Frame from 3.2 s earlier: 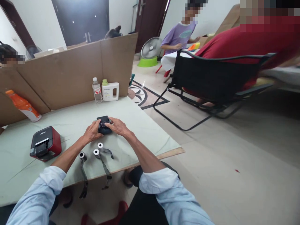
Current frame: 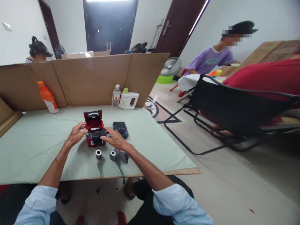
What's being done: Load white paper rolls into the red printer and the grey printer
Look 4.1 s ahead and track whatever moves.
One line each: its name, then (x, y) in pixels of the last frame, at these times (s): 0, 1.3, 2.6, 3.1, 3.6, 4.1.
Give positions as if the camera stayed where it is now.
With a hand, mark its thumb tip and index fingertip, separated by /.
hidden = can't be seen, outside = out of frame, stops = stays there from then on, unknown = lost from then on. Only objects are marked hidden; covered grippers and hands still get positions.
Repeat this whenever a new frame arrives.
white paper roll with dark tail: (95, 132) (95, 129) (96, 119) (116, 134) (127, 146) (125, 149)
left hand: (88, 130)/(88, 124) (89, 128)/(93, 128) (96, 125)/(96, 126) (113, 135)/(117, 136) (120, 147)/(122, 148) (118, 150)/(121, 151)
right hand: (101, 137)/(101, 128) (99, 131)/(96, 124) (97, 113)/(97, 117) (140, 131)/(140, 136) (150, 162)/(148, 161) (135, 164)/(131, 156)

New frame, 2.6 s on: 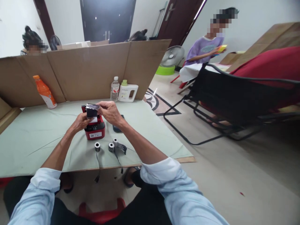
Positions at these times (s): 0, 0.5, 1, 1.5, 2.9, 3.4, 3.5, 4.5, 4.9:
white paper roll with dark tail: (97, 147) (97, 147) hidden hidden (98, 147) (95, 130) (95, 128) stops
white paper roll with dark tail: (92, 112) (113, 126) (124, 138) (122, 140) (118, 138) hidden hidden hidden hidden
left hand: (94, 118)/(94, 120) (111, 128)/(115, 129) (118, 139)/(120, 140) (116, 142)/(120, 143) (95, 149)/(101, 146) (89, 133)/(94, 130) (88, 130)/(92, 126) (88, 123)/(93, 120) (92, 123)/(95, 124)
right hand: (93, 106)/(94, 110) (137, 122)/(137, 127) (147, 152)/(145, 151) (132, 155)/(129, 148) (117, 149)/(114, 151) (99, 142)/(101, 127) (97, 139)/(100, 125) (95, 131)/(95, 128) (95, 131)/(95, 128)

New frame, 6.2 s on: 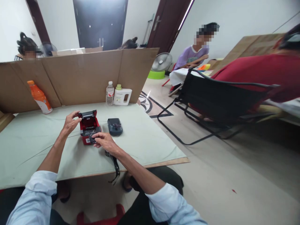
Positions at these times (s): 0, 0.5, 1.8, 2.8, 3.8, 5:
left hand: (81, 119)/(80, 112) (86, 139)/(85, 127) (88, 139)/(85, 127) (86, 138)/(84, 128) (86, 139)/(84, 128) (90, 140)/(84, 126)
right hand: (94, 140)/(92, 138) (95, 140)/(93, 138) (97, 137)/(97, 126) stops

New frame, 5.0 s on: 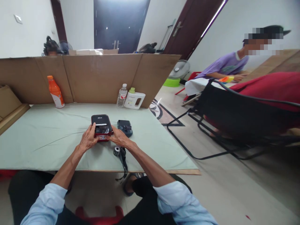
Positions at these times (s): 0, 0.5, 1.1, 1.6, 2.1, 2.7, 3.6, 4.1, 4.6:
red printer with black lid: (102, 128) (102, 128) (103, 128) (105, 127) (98, 131) (65, 127) stops
small grey printer: (125, 128) (125, 128) (125, 128) (125, 128) (125, 128) (125, 128) (125, 128) (125, 128) (118, 123)
left hand: (99, 137)/(95, 123) (99, 137)/(96, 123) (101, 137)/(97, 124) (105, 136)/(101, 122) (96, 139)/(93, 125) (63, 136)/(58, 124) (90, 157)/(89, 146) (114, 134)/(113, 124) (116, 132)/(117, 121)

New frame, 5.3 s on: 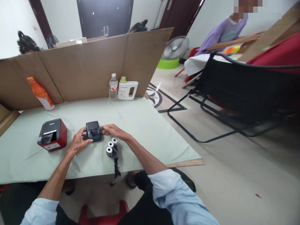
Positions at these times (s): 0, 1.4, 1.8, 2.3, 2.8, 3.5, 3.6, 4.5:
left hand: (92, 140)/(87, 127) (87, 131)/(87, 126) stops
right hand: (101, 127)/(99, 129) (101, 129)/(100, 130) (100, 136)/(98, 128) stops

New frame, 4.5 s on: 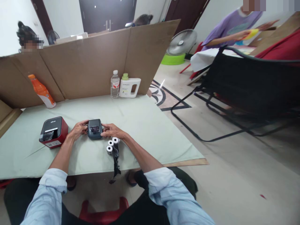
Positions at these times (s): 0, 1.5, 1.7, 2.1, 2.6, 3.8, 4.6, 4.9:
white paper roll with dark tail: (109, 150) (109, 150) (109, 150) (109, 150) (109, 150) (109, 150) (110, 147) (104, 145)
small dark paper roll: hidden (95, 129) (95, 129) (95, 129) (93, 125) (121, 128) (125, 140) (125, 140)
left hand: (89, 129)/(90, 120) (88, 121)/(87, 118) (87, 125)/(86, 124) (88, 125)/(90, 117) (89, 125)/(95, 123) (120, 130)/(123, 131) (113, 148)/(109, 144) (106, 144)/(106, 146)
right hand: (100, 136)/(97, 126) (100, 136)/(98, 124) (100, 135)/(98, 124) (100, 135)/(98, 123) (99, 133)/(98, 122) (131, 126)/(132, 129) (132, 142)/(133, 146) (132, 140)/(132, 144)

